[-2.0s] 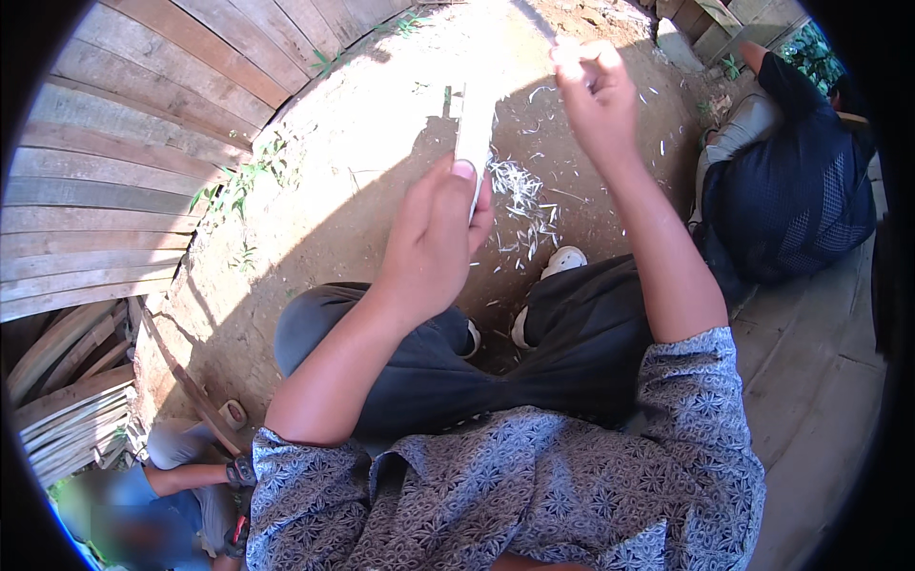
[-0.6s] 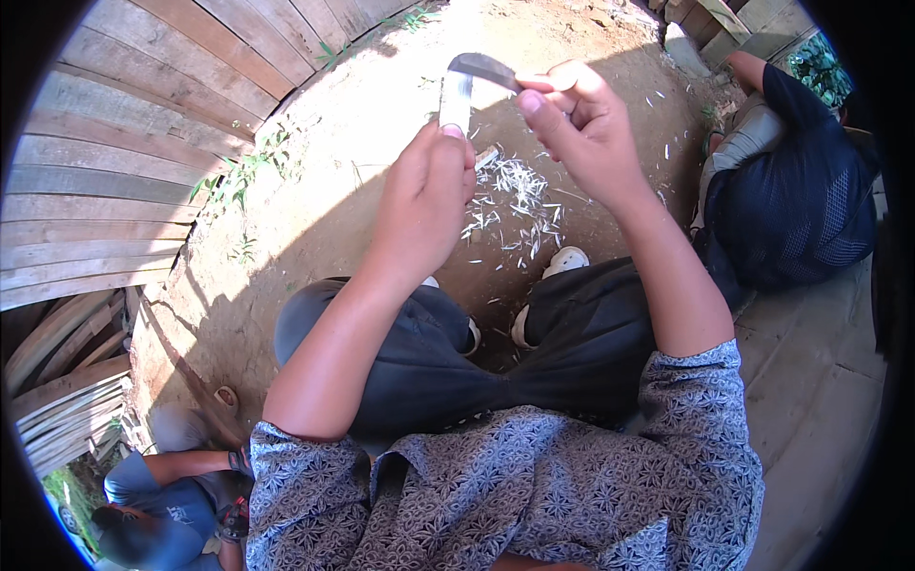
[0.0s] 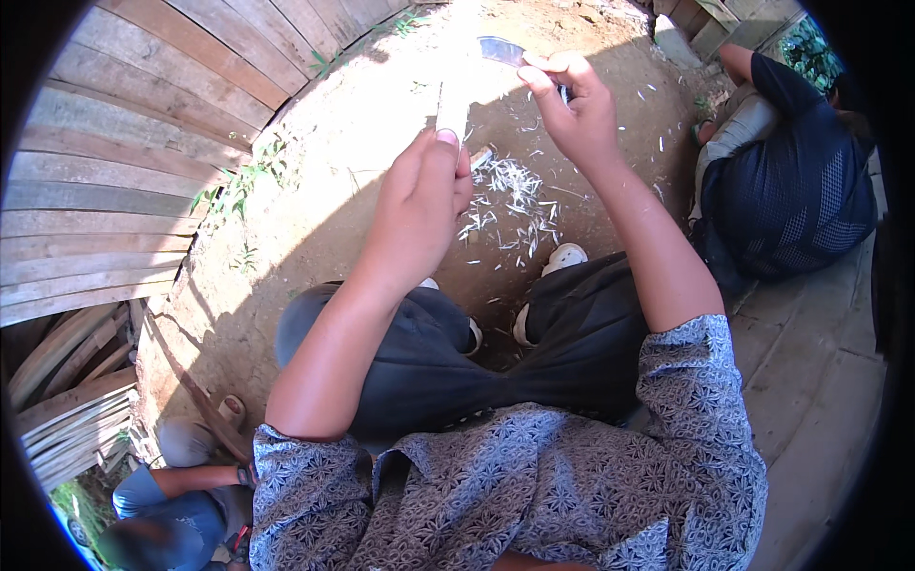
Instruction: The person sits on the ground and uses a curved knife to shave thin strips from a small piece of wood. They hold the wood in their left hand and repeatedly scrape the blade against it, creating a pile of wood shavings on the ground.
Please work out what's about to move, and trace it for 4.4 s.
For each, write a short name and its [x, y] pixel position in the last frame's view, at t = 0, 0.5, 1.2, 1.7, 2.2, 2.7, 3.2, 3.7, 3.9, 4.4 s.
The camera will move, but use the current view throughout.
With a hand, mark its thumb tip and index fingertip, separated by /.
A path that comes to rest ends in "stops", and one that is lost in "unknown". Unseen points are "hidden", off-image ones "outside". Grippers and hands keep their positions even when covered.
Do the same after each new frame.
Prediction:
curved knife with wooden handle: [526, 61] [474, 102] [629, 35] [484, 84] [571, 53] [543, 89] [603, 61] [476, 123] [478, 111] [501, 75]
pale tapered strip of wood: [450, 121] [441, 130] [425, 122] [453, 129] [452, 128] [497, 154] [460, 146] [438, 135] [439, 135] [440, 114]
left hand: [444, 134]/[461, 171] [438, 137]/[458, 170] [424, 146]/[446, 179] [449, 152]/[466, 184] [444, 149]/[469, 179] [483, 186]/[496, 222] [449, 166]/[467, 199] [441, 153]/[458, 181] [444, 154]/[458, 183] [442, 142]/[458, 173]
right hand: [523, 80]/[533, 69] [482, 124]/[481, 105] [623, 49]/[625, 50] [491, 96]/[491, 85] [566, 55]/[570, 49] [504, 99]/[517, 114] [585, 58]/[575, 69] [471, 139]/[467, 119] [471, 132]/[468, 111] [495, 89]/[505, 75]

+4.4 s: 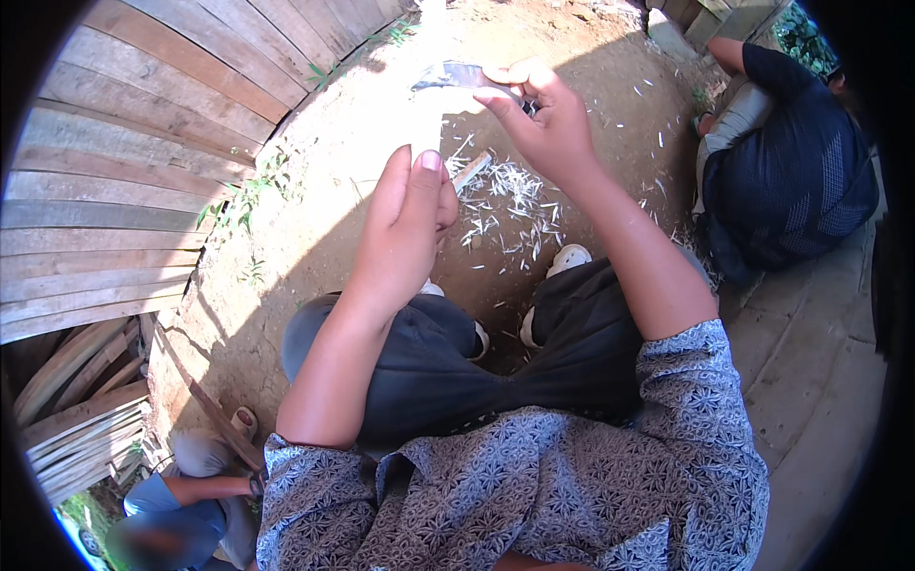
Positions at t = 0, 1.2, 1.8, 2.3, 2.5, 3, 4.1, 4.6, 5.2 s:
curved knife with wooden handle: [488, 81] [469, 148] [491, 157] [440, 199] [427, 195] [450, 205] [468, 225] [489, 207] [489, 98]
pale tapered strip of wood: [426, 126] [399, 139] [420, 182] [409, 185] [404, 188] [412, 189] [409, 189] [412, 190] [428, 130]
left hand: [429, 153]/[447, 182] [391, 126]/[402, 135] [422, 172]/[416, 176] [417, 186]/[398, 194] [414, 189]/[396, 207] [416, 186]/[403, 203] [414, 190]/[395, 209] [414, 183]/[394, 204] [428, 148]/[426, 140]
right hand: [482, 96]/[492, 81] [483, 172]/[473, 149] [499, 171]/[494, 158] [450, 213]/[448, 203] [437, 209]/[434, 198] [452, 212]/[453, 202] [471, 234]/[473, 227] [485, 208]/[492, 204] [487, 88]/[482, 91]

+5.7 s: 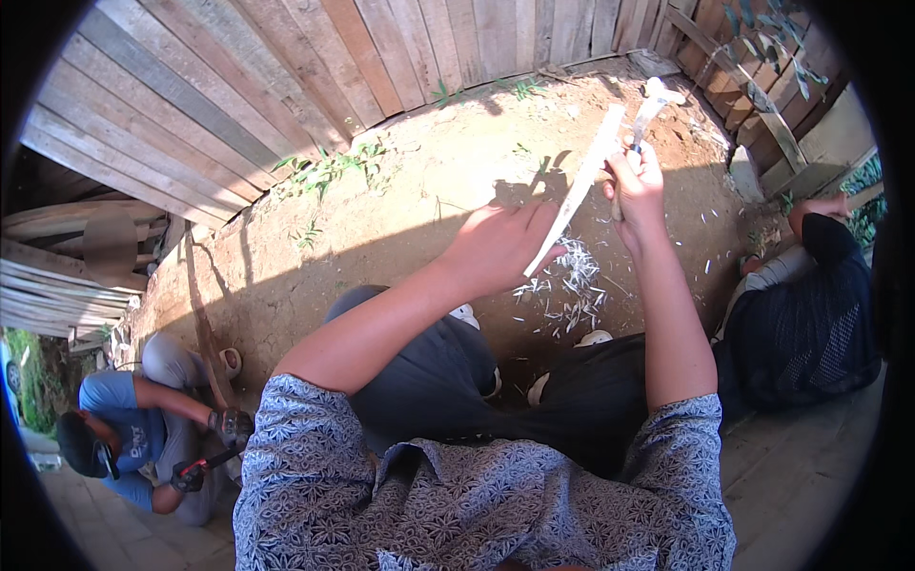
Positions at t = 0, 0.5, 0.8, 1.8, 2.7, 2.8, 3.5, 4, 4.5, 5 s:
curved knife with wooden handle: [636, 143] [588, 82] [498, 73] [316, 195] [301, 230] [305, 228] [409, 116] [522, 157] [552, 184] [572, 171]
pale tapered strip of wood: [578, 193] [533, 200] [423, 193] [289, 258] [300, 282] [309, 280] [351, 271] [471, 209] [512, 224] [508, 218]
left hand: [556, 247]/[553, 212] [511, 142]/[553, 164] [414, 144]/[437, 158] [243, 246]/[291, 225] [284, 268]/[313, 274] [292, 265]/[311, 256] [339, 261]/[338, 239] [489, 187]/[493, 195] [525, 197]/[528, 218] [524, 199]/[524, 215]
right hand: [615, 149]/[619, 142] [552, 116]/[567, 88] [465, 109]/[475, 84] [343, 222]/[332, 216] [320, 235]/[313, 222] [321, 231]/[319, 219] [412, 130]/[411, 118] [524, 171]/[521, 158] [553, 196]/[553, 186] [573, 185]/[569, 176]

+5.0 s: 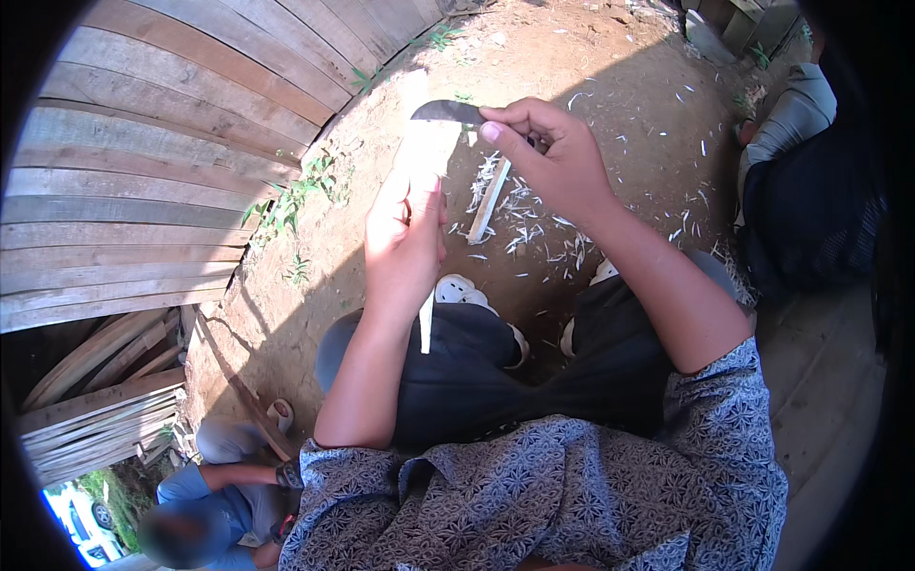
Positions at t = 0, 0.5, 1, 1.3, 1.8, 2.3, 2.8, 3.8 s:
curved knife with wooden handle: [480, 117] [476, 121] [461, 146] [516, 78] [469, 142] [556, 54] [509, 82] [477, 134]
pale tapered strip of wood: [425, 207] [434, 206] [432, 207] [474, 211] [430, 207] [459, 206] [463, 210] [436, 201]
left hand: [432, 178]/[443, 194] [454, 183]/[462, 179] [441, 168]/[454, 183] [491, 196]/[482, 153] [444, 171]/[453, 183] [482, 185]/[473, 155] [481, 190]/[471, 149] [448, 171]/[459, 169]
right hand: [487, 133]/[483, 123] [491, 121]/[491, 117] [468, 154]/[466, 150] [521, 95]/[521, 94] [477, 156]/[478, 152] [558, 66]/[556, 68] [511, 101]/[514, 101] [483, 147]/[483, 140]

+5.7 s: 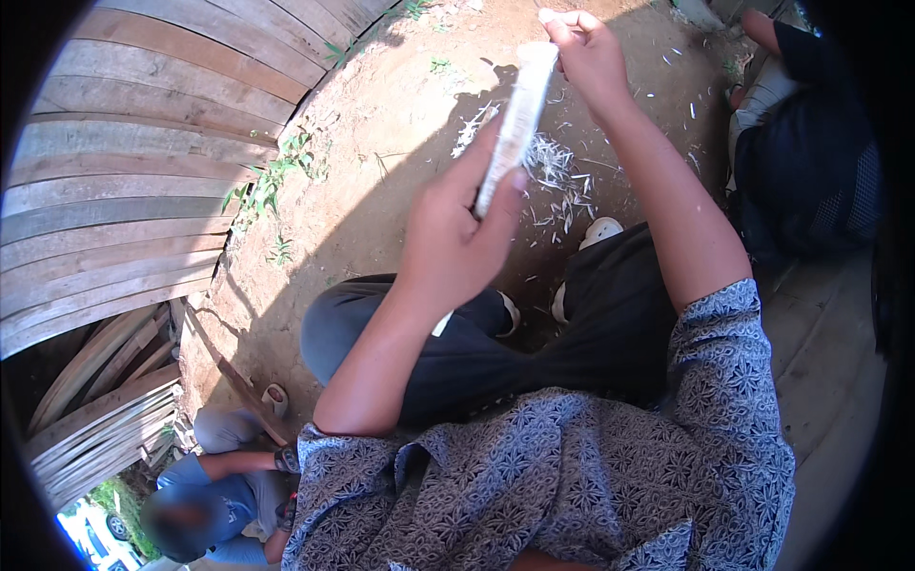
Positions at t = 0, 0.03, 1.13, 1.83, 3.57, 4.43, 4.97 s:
curved knife with wooden handle: [549, 17] [551, 19] hidden [487, 88] [545, 151] [489, 149] [455, 172]
pale tapered strip of wood: [499, 171] [473, 167] [471, 181] [396, 131] [487, 139] [454, 147] [426, 177]
left hand: [513, 166]/[511, 109] [486, 156]/[487, 111] [466, 169]/[467, 126] [391, 137]/[366, 111] unknown
right hand: [549, 28]/[545, 30] [544, 31]/[540, 34] outside [465, 91]/[454, 98] [482, 112]/[474, 105] [466, 154]/[460, 147] [442, 182]/[437, 174]

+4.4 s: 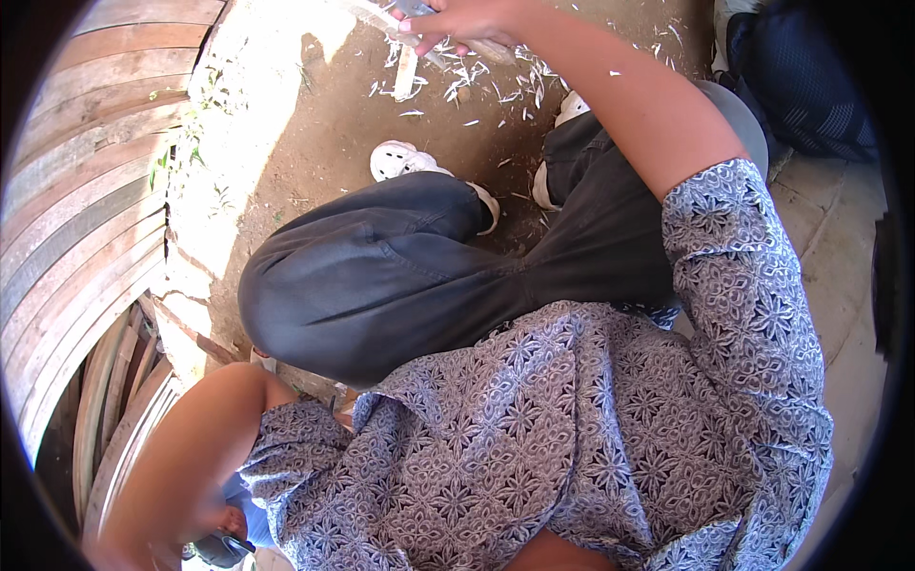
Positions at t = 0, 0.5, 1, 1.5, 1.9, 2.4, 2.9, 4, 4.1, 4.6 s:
curved knife with wooden handle: [436, 19] [395, 54] [403, 38] [440, 38] [453, 37] [462, 24] [466, 42] [427, 53] [435, 56] [455, 62]
pale tapered strip of wood: [389, 24] [359, 67] [359, 64] [375, 46] [396, 41] [390, 45] [423, 41] [390, 37] [394, 37] [402, 35]
pale rectangular wooden block: [407, 63] [407, 63] [412, 37] [454, 45] [466, 47] stops
right hand: [407, 28]/[398, 22] [381, 68]/[373, 62] [422, 47]/[404, 42] [462, 46]/[448, 44] [467, 53]/[459, 44] [475, 46]/[472, 34] [474, 65]/[466, 34] [430, 63]/[425, 51] [429, 64]/[424, 50] [441, 69]/[436, 57]

